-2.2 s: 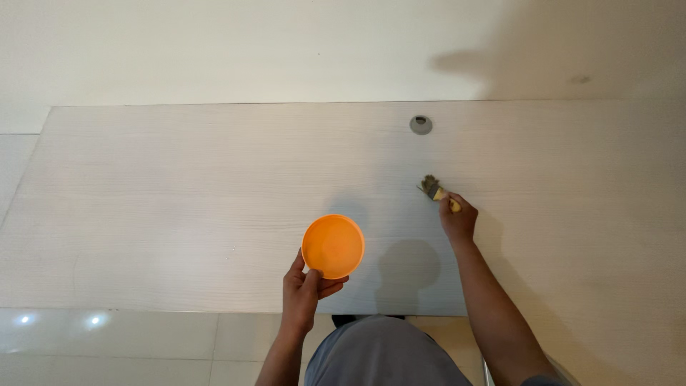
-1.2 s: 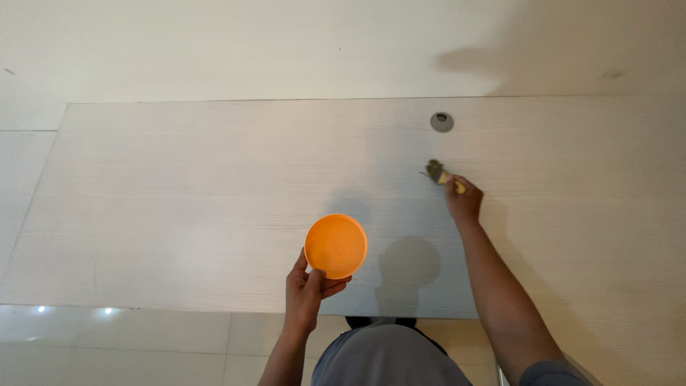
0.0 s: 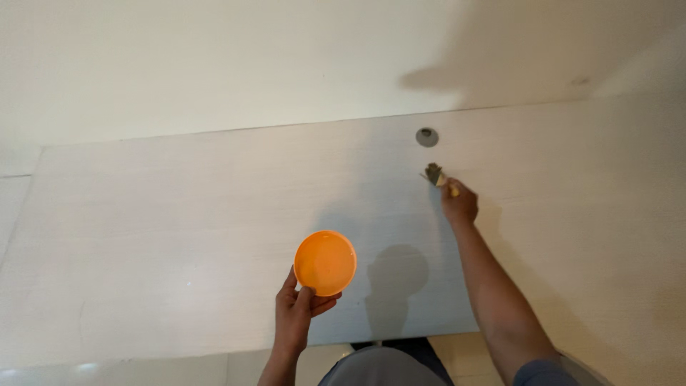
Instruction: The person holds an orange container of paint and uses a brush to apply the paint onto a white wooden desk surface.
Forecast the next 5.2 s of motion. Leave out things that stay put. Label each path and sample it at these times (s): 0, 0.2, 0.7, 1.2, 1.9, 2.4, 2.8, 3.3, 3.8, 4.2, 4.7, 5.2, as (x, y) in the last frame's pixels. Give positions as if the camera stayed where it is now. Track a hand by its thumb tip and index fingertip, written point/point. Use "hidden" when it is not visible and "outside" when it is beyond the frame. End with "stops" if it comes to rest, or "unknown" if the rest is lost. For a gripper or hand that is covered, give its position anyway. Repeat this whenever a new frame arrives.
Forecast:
yellow-handled paintbrush: (442, 180) (423, 188) (385, 187) (426, 181) (413, 171) (375, 171) (401, 166) (388, 160) (408, 154) (386, 155) (410, 144) (373, 155)
right hand: (444, 182)/(449, 182) (420, 193)/(424, 187) (391, 189)/(392, 186) (421, 187)/(426, 182) (418, 171)/(421, 169) (375, 174)/(377, 167) (406, 164)/(408, 165) (385, 162)/(386, 157) (410, 153)/(410, 151) (382, 158)/(383, 153) (416, 141)/(418, 140) (373, 158)/(372, 153)

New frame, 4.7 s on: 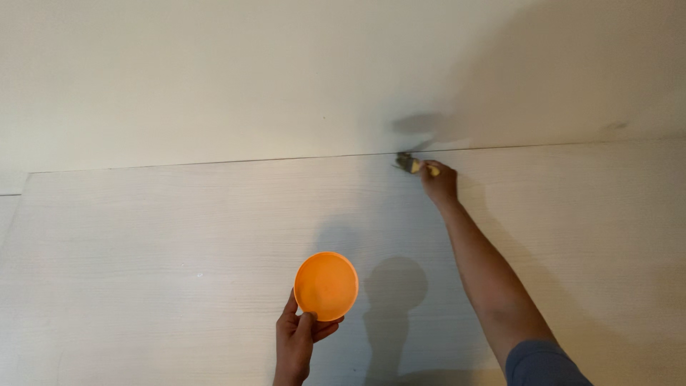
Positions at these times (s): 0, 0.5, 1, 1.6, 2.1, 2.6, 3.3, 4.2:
yellow-handled paintbrush: (416, 166) (379, 175) (422, 178) (379, 188) (423, 187) (390, 194) (388, 200) (403, 204)
right hand: (422, 163)/(424, 162) (379, 178)/(378, 173) (423, 178)/(424, 176) (384, 190)/(385, 187) (419, 190)/(421, 183) (395, 193)/(395, 194) (387, 204)/(389, 197) (399, 209)/(401, 203)

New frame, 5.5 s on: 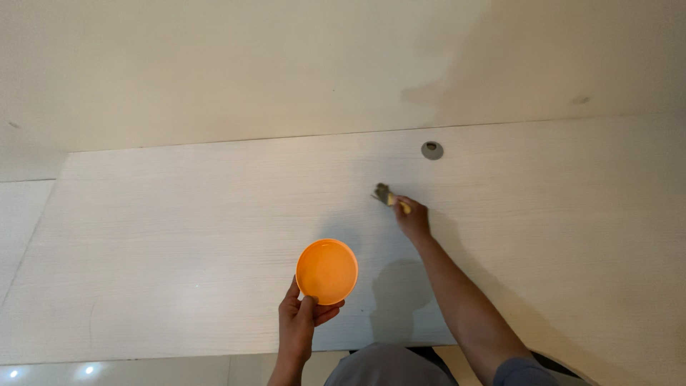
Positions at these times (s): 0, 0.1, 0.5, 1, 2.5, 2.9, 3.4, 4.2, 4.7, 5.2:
orange plastic container: (327, 271) (327, 271) (327, 272) (327, 272) (331, 275) (330, 276) (330, 277) (344, 279) stops
yellow-handled paintbrush: (391, 199) (407, 198) (419, 199) (395, 202) (416, 208) (383, 210) (431, 212) (419, 217) (399, 226) (425, 219)
left hand: (310, 293)/(309, 270) (309, 293)/(308, 270) (311, 293)/(308, 271) (310, 294)/(307, 271) (314, 296)/(314, 273) (314, 294)/(314, 273) (314, 298)/(313, 274) (326, 295)/(323, 273) stops
right hand: (394, 201)/(396, 197) (409, 198)/(412, 196) (416, 200)/(420, 196) (398, 203)/(399, 201) (414, 209)/(418, 204) (386, 213)/(386, 208) (429, 214)/(433, 210) (419, 221)/(423, 217) (399, 231)/(400, 226) (425, 222)/(429, 219)

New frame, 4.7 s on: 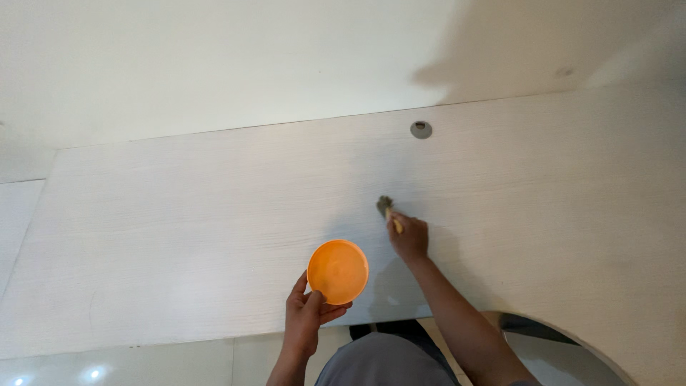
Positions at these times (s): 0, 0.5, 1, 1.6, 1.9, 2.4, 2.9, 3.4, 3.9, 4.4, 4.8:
orange plastic container: (338, 271) (334, 270) (334, 263) (331, 266) (334, 268) (335, 269) (331, 274) (323, 276) (323, 270) (317, 271) (321, 275)
yellow-handled paintbrush: (389, 213) (415, 206) (387, 212) (417, 210) (384, 218) (428, 208) (376, 221) (413, 211) (389, 212) (397, 213) (433, 199)
left hand: (320, 289)/(313, 270) (317, 288)/(314, 265) (312, 284)/(313, 256) (294, 269)/(307, 253) (299, 269)/(316, 252) (302, 264)/(321, 249) (292, 272)/(318, 260) (304, 272)/(310, 263) (284, 262)/(312, 249) (281, 266)/(310, 250) (284, 260)/(314, 246)
right hand: (389, 219)/(390, 214) (415, 208)/(418, 205) (384, 216)/(384, 212) (415, 215)/(419, 210) (381, 224)/(382, 222) (427, 211)/(432, 207) (374, 229)/(376, 224) (411, 220)/(414, 216) (386, 222)/(390, 217) (402, 217)/(403, 212) (429, 205)/(435, 202)

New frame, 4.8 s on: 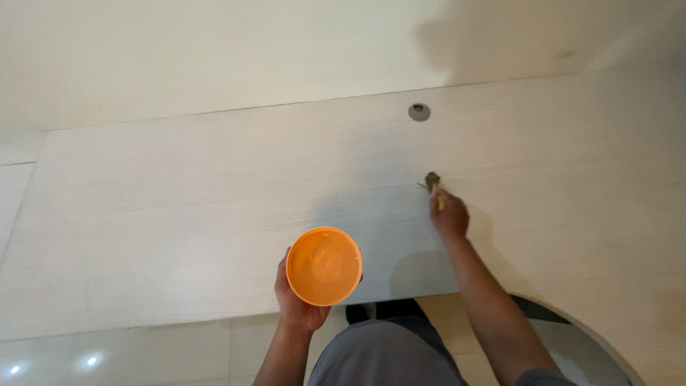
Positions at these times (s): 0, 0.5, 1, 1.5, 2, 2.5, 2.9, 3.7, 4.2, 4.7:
orange plastic container: (324, 266) (323, 273) (314, 294) (311, 302) (309, 304) (315, 301) stops
yellow-handled paintbrush: (435, 190) (368, 201) (421, 191) (363, 204) (437, 201) (377, 214) (431, 210) (391, 211) (406, 220) (400, 225)
left hand: (286, 250)/(317, 237) (289, 265)/(320, 249) (277, 286)/(303, 269) (274, 292)/(299, 276) (271, 291)/(297, 277) (277, 290)/(303, 277) (278, 287)/(302, 274) (279, 288)/(305, 273) stops
right hand: (431, 196)/(437, 193) (371, 207)/(373, 199) (420, 195)/(424, 190) (366, 208)/(367, 202) (435, 208)/(439, 202) (382, 221)/(382, 214) (433, 215)/(437, 210) (395, 215)/(396, 210) (405, 230)/(407, 221) (405, 233)/(405, 225)

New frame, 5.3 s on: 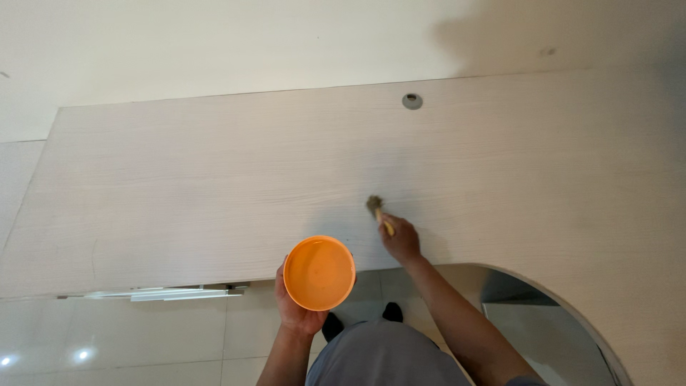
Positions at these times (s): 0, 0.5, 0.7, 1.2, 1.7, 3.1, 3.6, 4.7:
orange plastic container: (319, 273) (321, 272) (323, 269) (324, 269) (325, 269) (331, 274) (338, 276) (337, 283)
yellow-handled paintbrush: (379, 214) (434, 216) (430, 215) (398, 225) (432, 226) (411, 238) (427, 234) (405, 241)
left hand: (286, 262)/(310, 250) (287, 258)/(312, 247) (289, 256)/(314, 247) (292, 253)/(317, 245) (294, 253)/(320, 246) (299, 256)/(327, 248) (304, 262)/(331, 251) (304, 272)/(329, 262)
right hand: (381, 225)/(383, 216) (434, 223)/(435, 216) (431, 222)/(435, 215) (403, 233)/(404, 226) (430, 236)/(435, 228) (415, 249)/(417, 241) (425, 247)/(429, 238) (408, 251)/(410, 244)

